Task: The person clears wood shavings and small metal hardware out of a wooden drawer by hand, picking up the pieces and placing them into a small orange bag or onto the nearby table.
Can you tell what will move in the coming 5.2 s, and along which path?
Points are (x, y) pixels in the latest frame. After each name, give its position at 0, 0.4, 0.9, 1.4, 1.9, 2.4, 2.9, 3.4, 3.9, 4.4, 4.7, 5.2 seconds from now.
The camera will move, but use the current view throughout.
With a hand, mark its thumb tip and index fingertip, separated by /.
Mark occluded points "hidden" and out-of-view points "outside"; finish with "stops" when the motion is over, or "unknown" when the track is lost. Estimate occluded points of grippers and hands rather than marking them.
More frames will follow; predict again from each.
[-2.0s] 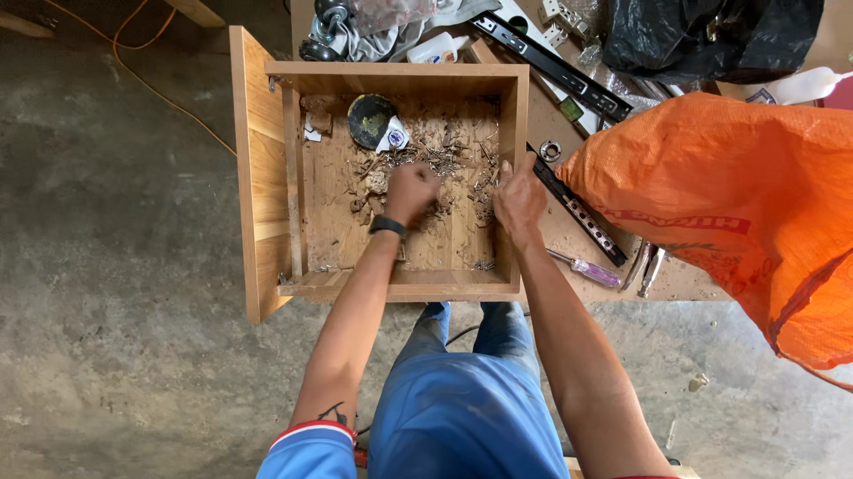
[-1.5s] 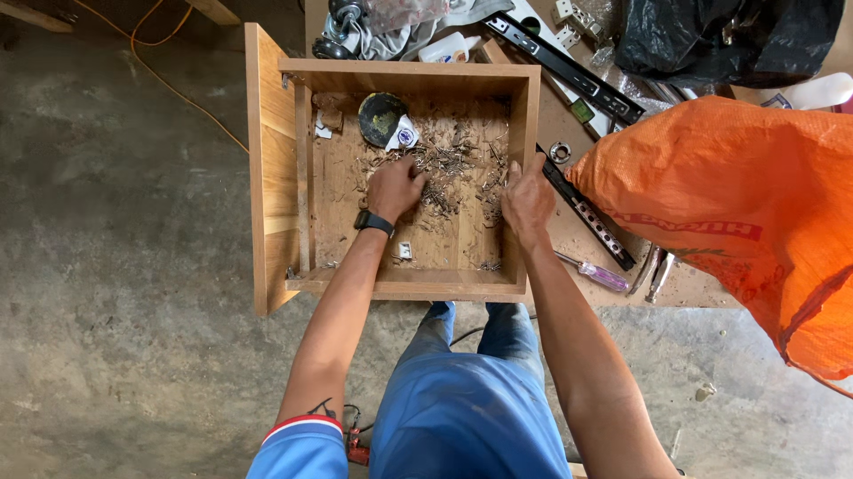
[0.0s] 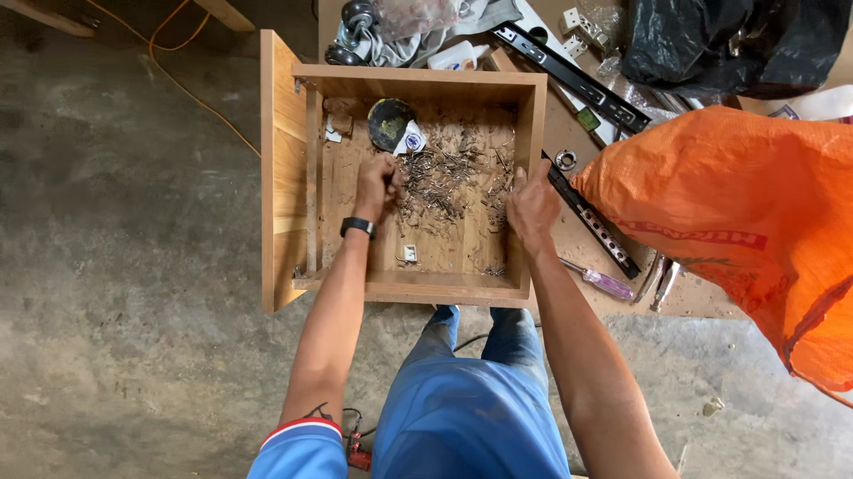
left hand: (395, 172)/(397, 183) (406, 179)/(406, 176) (395, 174)/(402, 187) (433, 213)/(448, 191) (394, 173)/(402, 182) (416, 172)/(421, 169) (426, 177)/(420, 170) (418, 148)/(417, 163) (420, 171)/(423, 150) (421, 149)/(422, 160) (432, 175)/(424, 175) (395, 142)/(412, 142)

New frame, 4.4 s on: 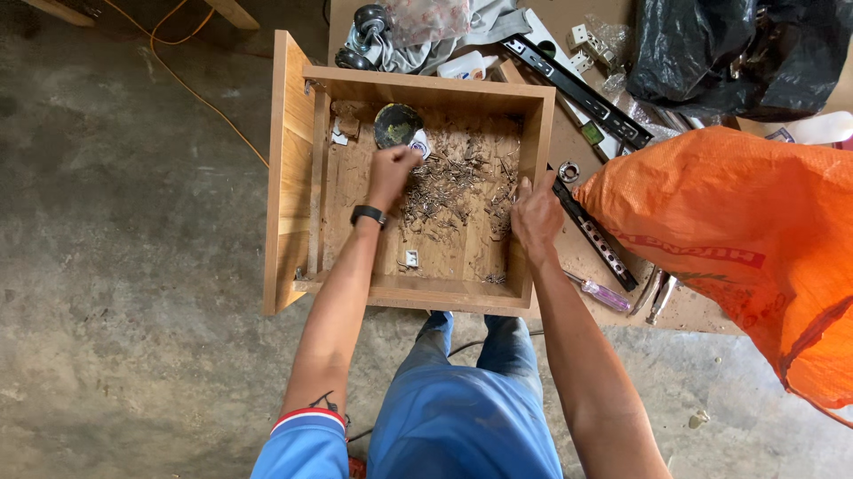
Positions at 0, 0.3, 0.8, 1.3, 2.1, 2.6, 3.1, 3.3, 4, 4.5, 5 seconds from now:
left hand: (428, 156)/(429, 167) (437, 181)/(429, 181) (403, 148)/(419, 148) (445, 164)/(438, 167) (426, 141)/(423, 158) (423, 168)/(422, 152) (448, 147)/(448, 147) (441, 159)/(448, 143) (448, 162)/(443, 157) (422, 145)/(436, 146) (452, 148)/(449, 151)

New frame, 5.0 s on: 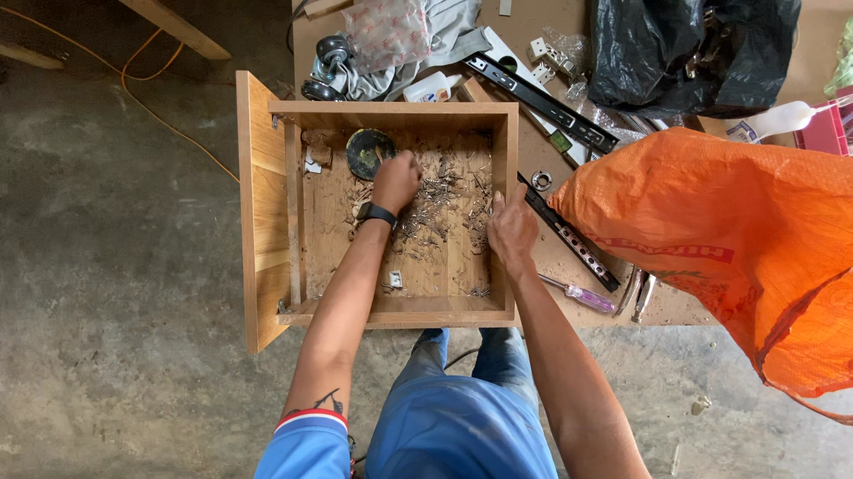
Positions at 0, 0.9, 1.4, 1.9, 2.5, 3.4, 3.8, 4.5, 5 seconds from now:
wooden drawer: (386, 212) (387, 212) (389, 210) (368, 214) (379, 215) stops
orange woven bag: (733, 241) (733, 241) (733, 241) (733, 241) (744, 233) (763, 244) stops
handful of wood scraps: hidden hidden (381, 200) (481, 230) (833, 283) hidden hidden hidden hidden
left hand: (423, 169)/(421, 171) (426, 195)/(415, 185) (375, 178)/(384, 181) (474, 214)/(485, 212) (840, 253)/outside (396, 306)/(357, 297) (341, 297)/(340, 296) (349, 292)/(340, 282) (402, 236)/(382, 230)
right hand: (497, 202)/(518, 194) (499, 203)/(517, 194) (497, 200)/(519, 190) (529, 234)/(548, 224) (681, 349)/(658, 346) (536, 273)/(534, 270) (463, 188)/(457, 169) (474, 152)/(473, 133) (495, 144)/(499, 149)

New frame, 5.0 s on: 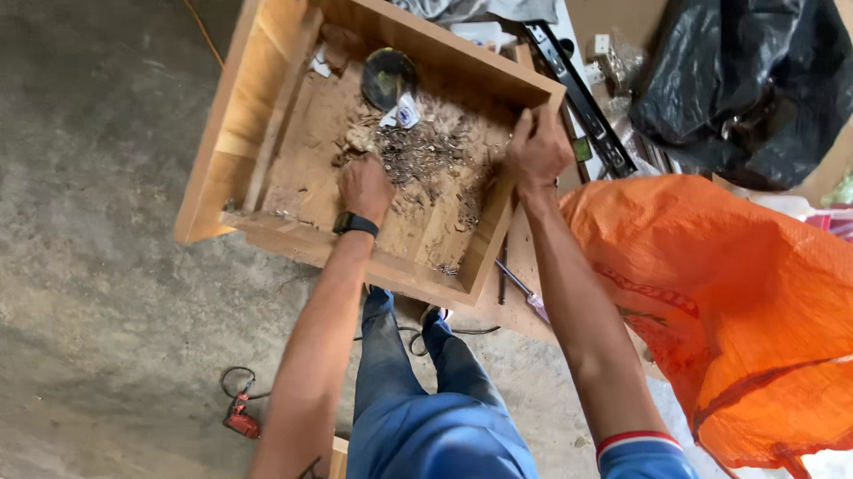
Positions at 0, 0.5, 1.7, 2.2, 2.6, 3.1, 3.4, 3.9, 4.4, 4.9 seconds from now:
wooden drawer: (376, 141) (380, 150) (413, 158) stops
orange woven bag: (733, 306) (733, 306) (733, 306) (733, 306) (733, 306) (556, 292) (484, 399) (563, 308) (658, 316) (701, 307)
left hand: (392, 178)/(374, 165) (357, 167)/(364, 172) (320, 172)/(330, 168) (450, 175)/(455, 162) (546, 280)/(552, 265) (454, 401)/(452, 385) outside (518, 404)/(517, 363) (734, 417)/(729, 416) (580, 364)/(588, 348)
right hand: (531, 114)/(530, 122) (523, 116)/(527, 125) (473, 172)/(479, 180) (512, 165)/(496, 167) (541, 250)/(531, 245) (647, 358)/(640, 346) (652, 203)/(634, 200) outside outside outside

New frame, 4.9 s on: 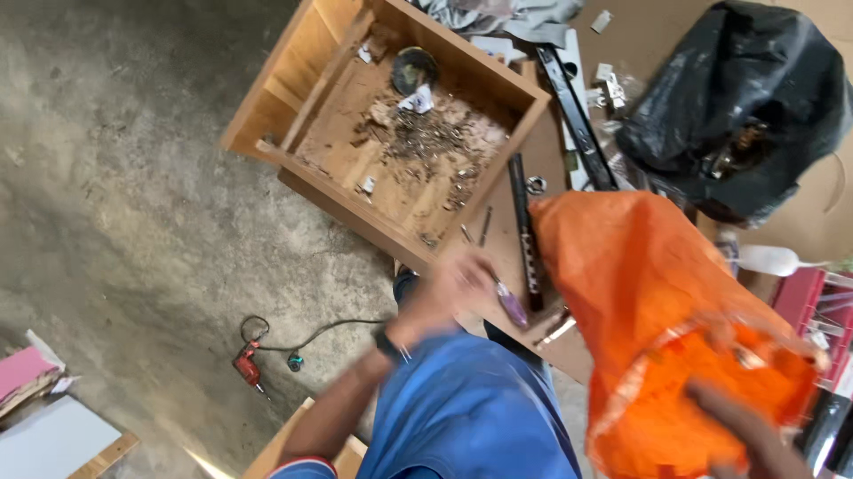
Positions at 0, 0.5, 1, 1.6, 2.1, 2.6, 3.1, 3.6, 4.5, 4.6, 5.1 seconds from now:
wooden drawer: (393, 126) (382, 108) (390, 113) (392, 112) (391, 109) (389, 108) (385, 102) stops
left hand: (486, 301)/(495, 287) (389, 154)/(400, 139) (391, 134)/(395, 132) (384, 140)/(387, 138) (388, 118)/(390, 120) (398, 127)/(396, 121) (350, 79)/(349, 88) (335, 81)/(339, 91) (381, 88)/(380, 81) (392, 95)/(384, 82) (373, 112)/(379, 98)
right hand: (716, 438)/(712, 381) (448, 208)/(493, 195) (464, 204)/(488, 192) (465, 205)/(487, 193) (465, 204)/(484, 192) (463, 201)/(481, 190) (401, 153)/(397, 125) (417, 127)/(423, 107) (427, 160)/(421, 178) (418, 156)/(416, 174) (418, 196)/(429, 171)

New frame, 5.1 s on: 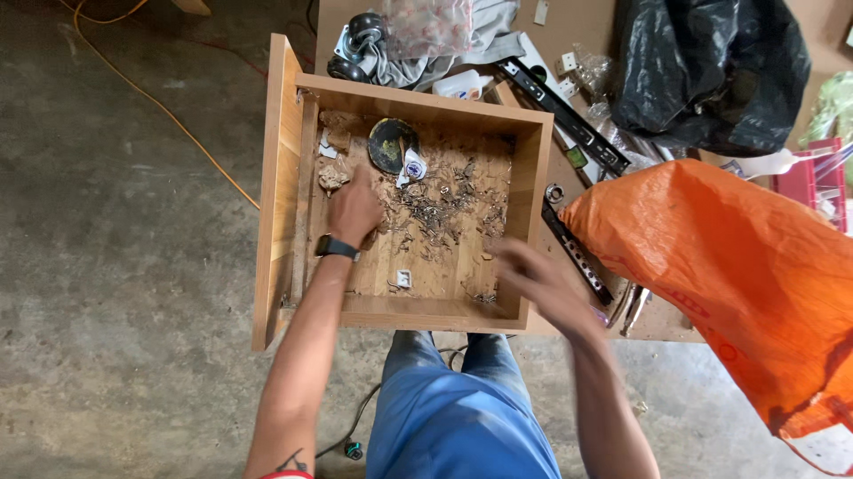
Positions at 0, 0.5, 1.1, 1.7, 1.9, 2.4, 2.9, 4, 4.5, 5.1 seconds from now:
handful of small metal hardware: hidden hidden hidden hidden hidden hidden (482, 278) hidden (484, 214) hidden
left hand: (372, 204)/(369, 187) (363, 202)/(360, 196) (348, 198)/(345, 186) (367, 190)/(365, 187) (369, 195)/(362, 195) (399, 193)/(408, 202) (471, 187)/(465, 168) (453, 185)/(453, 180) (448, 198)/(460, 195) (496, 171)/(506, 165)
right hand: (514, 287)/(501, 252) (703, 354)/(704, 326) (479, 219)/(484, 206) (488, 203)/(489, 197) (488, 200)/(487, 189) (472, 200)/(472, 195) (493, 264)/(478, 265) (468, 186)/(470, 188) (500, 192)/(477, 200) (528, 203)/(560, 175)

